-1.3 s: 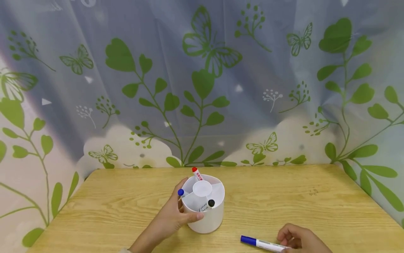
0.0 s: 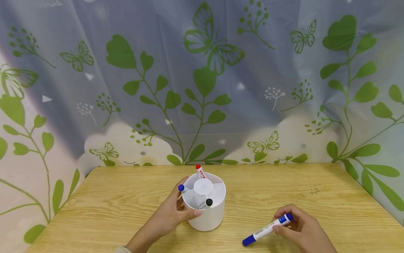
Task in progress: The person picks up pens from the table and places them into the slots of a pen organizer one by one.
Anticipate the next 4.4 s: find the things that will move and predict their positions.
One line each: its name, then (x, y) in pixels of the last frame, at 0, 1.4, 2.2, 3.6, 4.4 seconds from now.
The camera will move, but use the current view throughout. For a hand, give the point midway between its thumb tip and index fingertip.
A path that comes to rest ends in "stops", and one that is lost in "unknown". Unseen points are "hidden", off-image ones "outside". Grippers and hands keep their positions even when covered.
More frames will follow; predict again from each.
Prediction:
white marker with blue cap: (268, 230) (255, 196) (240, 183) (219, 194) (220, 195)
right hand: (269, 215) (262, 178) (249, 165) (220, 177) (221, 178)

